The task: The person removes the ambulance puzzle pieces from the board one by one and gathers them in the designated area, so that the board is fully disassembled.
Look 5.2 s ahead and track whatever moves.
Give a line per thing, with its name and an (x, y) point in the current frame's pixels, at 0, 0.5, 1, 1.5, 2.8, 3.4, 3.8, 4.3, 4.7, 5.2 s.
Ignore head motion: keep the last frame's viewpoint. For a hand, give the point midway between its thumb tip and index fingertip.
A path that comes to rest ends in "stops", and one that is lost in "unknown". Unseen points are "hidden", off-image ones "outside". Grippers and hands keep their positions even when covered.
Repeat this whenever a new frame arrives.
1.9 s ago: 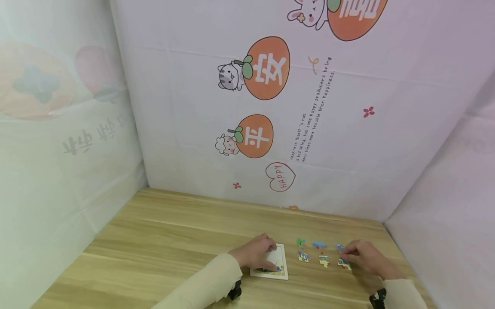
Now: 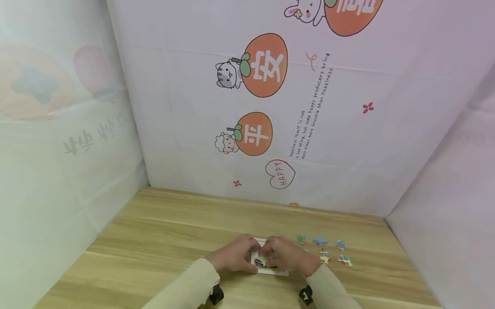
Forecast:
puzzle piece with blue and red stripe: (259, 263) (259, 261) (259, 259) (282, 256) (307, 268) (309, 265) stops
right hand: (266, 262) (266, 261) (264, 254) (288, 250) (310, 262) (298, 254) (284, 253) (276, 258) stops

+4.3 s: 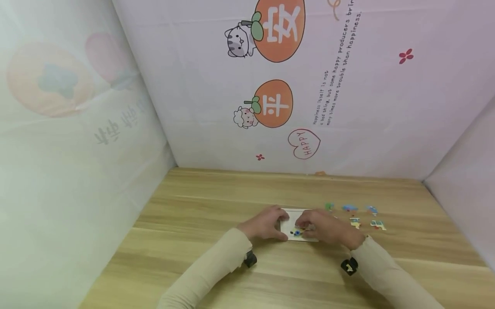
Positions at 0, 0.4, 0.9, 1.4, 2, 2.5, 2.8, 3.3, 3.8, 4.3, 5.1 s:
wide yellow puzzle piece with blue wheel: (297, 233) (297, 232) (298, 233) (300, 233) (305, 232) (323, 225) (338, 225) (358, 232) (363, 237) stops
right hand: (304, 232) (304, 233) (304, 232) (305, 229) (311, 226) (328, 221) (343, 223) (365, 227) (367, 233) (365, 234) (343, 229)

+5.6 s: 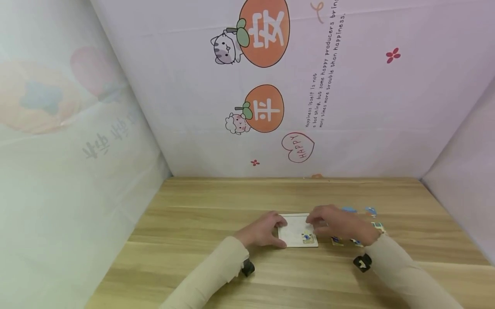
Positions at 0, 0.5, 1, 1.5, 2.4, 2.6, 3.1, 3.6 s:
yellow corner puzzle piece with blue wheel: (307, 238) (305, 236) (305, 237) (306, 237) (329, 232) (344, 231) (378, 236) (383, 241)
right hand: (314, 229) (308, 235) (308, 236) (310, 236) (331, 227) (346, 227) (380, 230) (386, 235)

